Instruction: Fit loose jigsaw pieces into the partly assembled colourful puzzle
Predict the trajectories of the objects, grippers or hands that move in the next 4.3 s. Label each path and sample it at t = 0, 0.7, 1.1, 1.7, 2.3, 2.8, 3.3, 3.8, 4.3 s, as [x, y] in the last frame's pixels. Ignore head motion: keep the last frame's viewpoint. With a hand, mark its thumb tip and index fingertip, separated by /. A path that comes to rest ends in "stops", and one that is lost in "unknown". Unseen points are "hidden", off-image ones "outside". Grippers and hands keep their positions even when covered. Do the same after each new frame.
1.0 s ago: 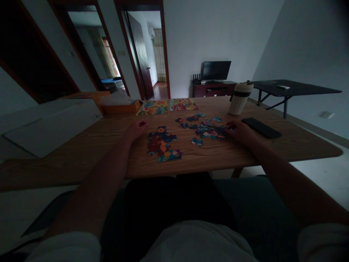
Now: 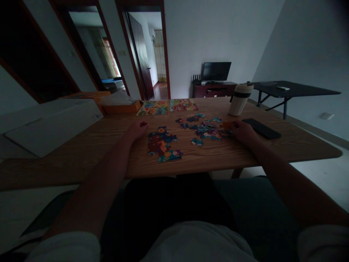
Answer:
dark blue jigsaw piece: hidden hidden hidden hidden hidden [212, 127] [171, 133] [172, 136] [173, 135]
orange-backed jigsaw piece: [227, 125] [224, 134] hidden hidden hidden hidden hidden hidden hidden
left hand: [149, 125]/[148, 127] [156, 131]/[154, 131] [156, 131]/[154, 130] [157, 132]/[156, 131] [157, 132]/[156, 131] [158, 132]/[157, 131] [161, 133]/[161, 132] [169, 139]/[173, 136] [169, 140]/[172, 136]
right hand: [230, 125]/[229, 125] [221, 141]/[221, 132] [223, 133]/[224, 127] [231, 142]/[226, 141] [232, 142]/[230, 139] [213, 128]/[214, 129] [168, 136]/[172, 136] [179, 136]/[173, 137] [180, 136]/[174, 138]

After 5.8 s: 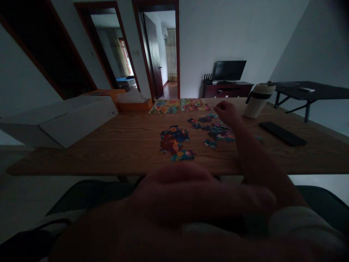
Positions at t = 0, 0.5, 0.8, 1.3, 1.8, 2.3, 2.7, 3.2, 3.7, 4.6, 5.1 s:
right hand: [214, 109]/[215, 111] [232, 102]/[230, 102] [240, 98]/[237, 96] [222, 121]/[223, 121] [226, 122]/[224, 122] [230, 121]/[227, 121] [233, 123]/[230, 124] [220, 131]/[222, 130] [221, 132]/[220, 123] [228, 120]/[228, 118] [211, 133]/[211, 131]

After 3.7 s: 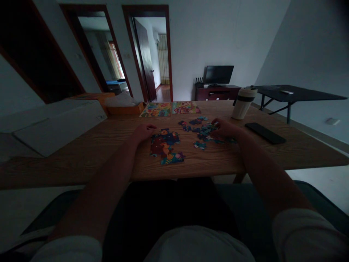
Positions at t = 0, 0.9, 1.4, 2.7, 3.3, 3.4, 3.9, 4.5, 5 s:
dark multicoloured jigsaw piece: hidden hidden hidden [207, 129] [208, 130] [208, 129] [189, 128] [186, 130] [183, 123]
left hand: [154, 130]/[156, 129] [160, 132]/[160, 132] [159, 132]/[159, 131] [158, 128]/[159, 130] [153, 124]/[154, 127] [153, 124]/[154, 127] [156, 127]/[156, 129] [163, 138]/[164, 134] [163, 137]/[163, 134]
right hand: [212, 134]/[211, 125] [218, 122]/[218, 120] [202, 135]/[202, 133] [208, 126]/[205, 128] [208, 131]/[206, 128] [208, 130]/[207, 128] [193, 132]/[189, 127] [190, 134]/[190, 132] [185, 125]/[188, 124]

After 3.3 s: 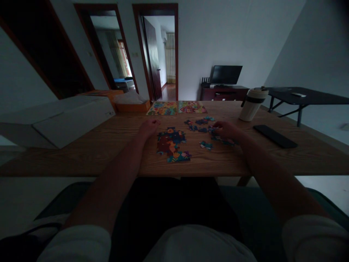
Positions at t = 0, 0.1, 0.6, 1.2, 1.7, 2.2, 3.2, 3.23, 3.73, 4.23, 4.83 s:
dark multicoloured jigsaw piece: [214, 130] [214, 130] [195, 127] [192, 129] [189, 122] [193, 118] hidden hidden hidden hidden hidden
left hand: [159, 122]/[160, 125] [159, 122]/[160, 125] [162, 125]/[162, 127] [169, 136]/[169, 132] [168, 135]/[169, 132] stops
right hand: [214, 131]/[212, 129] [214, 130]/[212, 128] [198, 132]/[195, 126] [195, 133]/[195, 132] [191, 125]/[194, 123] [194, 119]/[192, 117] [225, 123]/[225, 125] [225, 125]/[225, 127] unknown

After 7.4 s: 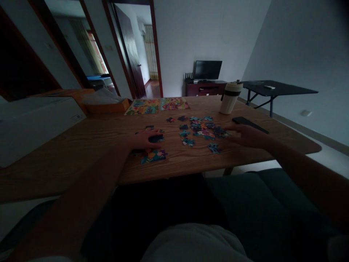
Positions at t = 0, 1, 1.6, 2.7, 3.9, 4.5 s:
white and teal jigsaw piece: hidden [182, 134] [163, 137] [181, 128] [202, 152] [196, 153]
blue-green patterned jigsaw piece: [215, 148] [215, 148] [215, 148] [215, 148] [215, 148] [221, 144]
left hand: [161, 148]/[162, 135] [159, 140]/[161, 133] [154, 128]/[156, 131] [150, 141]/[148, 132] [148, 139]/[148, 133] [149, 138]/[149, 133]
right hand: [225, 141]/[220, 134] [192, 142]/[184, 129] [171, 143]/[166, 134] [186, 129]/[185, 122] [210, 156]/[207, 149] [213, 144]/[211, 142]

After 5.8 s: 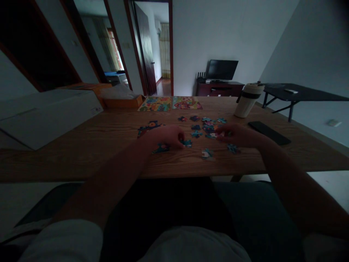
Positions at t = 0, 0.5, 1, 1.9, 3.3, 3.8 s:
teal jigsaw piece: [187, 143] [183, 139] [178, 132] stops
white and teal jigsaw piece: [207, 154] [207, 154] [207, 154] [206, 153] [196, 150] [193, 151]
blue and white jigsaw piece: hidden hidden [211, 135] [191, 154] [188, 150] [185, 151]
left hand: [183, 148]/[183, 143] [183, 138]/[182, 135] [180, 135]/[178, 132] [190, 164]/[192, 152] [191, 157]/[192, 153] [181, 134]/[182, 132]
right hand: [216, 139]/[213, 137] [214, 128]/[212, 127] [210, 138]/[212, 139] [211, 160]/[207, 154] [199, 157]/[194, 150] [199, 156]/[194, 150]

